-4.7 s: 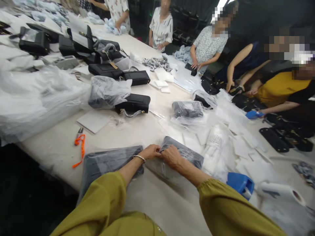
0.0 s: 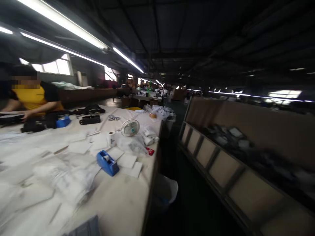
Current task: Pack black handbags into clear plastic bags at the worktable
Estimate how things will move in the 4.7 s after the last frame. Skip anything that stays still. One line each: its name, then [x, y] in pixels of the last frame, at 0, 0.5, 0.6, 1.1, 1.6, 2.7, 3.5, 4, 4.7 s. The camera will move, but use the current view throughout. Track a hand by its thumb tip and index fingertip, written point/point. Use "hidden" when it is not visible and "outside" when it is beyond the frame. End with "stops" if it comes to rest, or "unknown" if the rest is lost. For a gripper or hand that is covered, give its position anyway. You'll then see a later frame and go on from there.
black handbag in clear plastic bag: [85, 228] [85, 228] [85, 228] [85, 228] hidden outside outside outside outside

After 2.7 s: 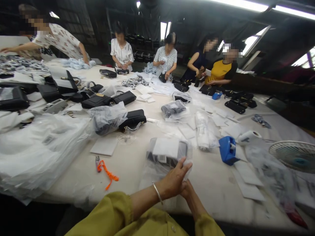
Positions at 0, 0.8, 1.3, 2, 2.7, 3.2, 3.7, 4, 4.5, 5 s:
black handbag in clear plastic bag: [167, 152] [172, 156] [169, 152] [169, 153] [169, 153] [168, 153] [166, 154] [166, 152] [161, 142] [172, 158]
left hand: [183, 186]/[190, 163] [155, 163]/[154, 153] [148, 161]/[144, 164] [141, 170]/[135, 175] [138, 173]/[146, 174] [147, 150]/[150, 152] unknown
right hand: [182, 171]/[176, 173] [183, 168]/[184, 167] [186, 178]/[186, 181] [187, 192]/[191, 198] [195, 204]/[185, 194] [200, 170]/[193, 169] [177, 154]/[181, 145] [162, 155]/[167, 142] [180, 157]/[187, 151] [187, 189]/[180, 181]

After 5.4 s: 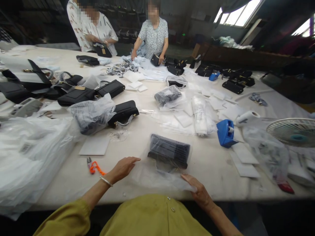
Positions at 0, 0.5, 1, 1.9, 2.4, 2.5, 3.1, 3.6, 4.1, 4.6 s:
black handbag in clear plastic bag: [169, 153] [169, 149] [170, 145] [172, 142] [171, 141] [172, 140] [172, 136] [169, 136] [170, 136] [173, 138]
left hand: [135, 166]/[143, 163] [135, 163]/[138, 162] [143, 146]/[144, 150] [147, 142]/[147, 139] [166, 147]/[164, 147] [166, 144]/[165, 145] [165, 141]/[166, 142] [164, 141]/[162, 142] [165, 141]/[164, 143] [165, 142]/[166, 143]
right hand: [188, 186]/[181, 176] [189, 181]/[187, 176] [198, 167]/[193, 168] [193, 161]/[192, 168] [199, 161]/[195, 165] [199, 159]/[195, 162] [217, 155]/[214, 156] [233, 135]/[231, 137] [231, 145]/[234, 148] [202, 156]/[202, 158]

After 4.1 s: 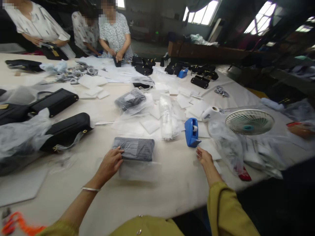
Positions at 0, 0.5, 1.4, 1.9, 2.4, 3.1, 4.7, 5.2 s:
right hand: [197, 146]/[201, 148] [158, 174]/[160, 175] unknown

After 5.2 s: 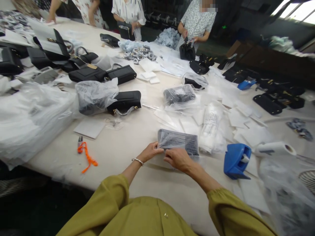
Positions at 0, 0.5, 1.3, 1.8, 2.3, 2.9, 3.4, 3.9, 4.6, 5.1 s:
black handbag in clear plastic bag: [178, 144] [178, 144] [181, 146] [165, 143] [159, 145] stops
black handbag in loose clear plastic bag: [96, 96] [96, 96] [96, 96] [96, 96] [96, 96] [96, 96] [96, 96] [96, 96] [90, 98] [82, 94]
left hand: [164, 150]/[159, 151] [163, 153]/[161, 152] [159, 140]/[159, 141] [144, 131]/[147, 137] [9, 198]/[21, 200] [18, 217]/[31, 212] unknown
right hand: [165, 159]/[167, 158] [163, 150]/[163, 143] [192, 130]/[191, 134] unknown

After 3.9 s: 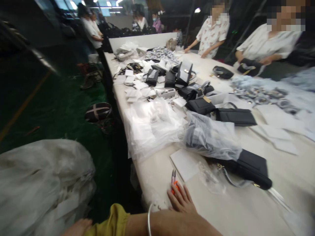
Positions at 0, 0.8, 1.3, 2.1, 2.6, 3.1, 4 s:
black handbag in loose clear plastic bag: [211, 138] [204, 134] [201, 128] [230, 216] [237, 228] outside [242, 226]
left hand: outside/[178, 230] [192, 126]/[190, 123] [193, 129]/[192, 126] [206, 177]/[214, 160] [258, 177]/[257, 159] [264, 179]/[250, 174] [244, 169]/[240, 169]
right hand: [171, 205]/[169, 191] [215, 152]/[209, 153] [214, 140]/[213, 142] outside outside outside unknown

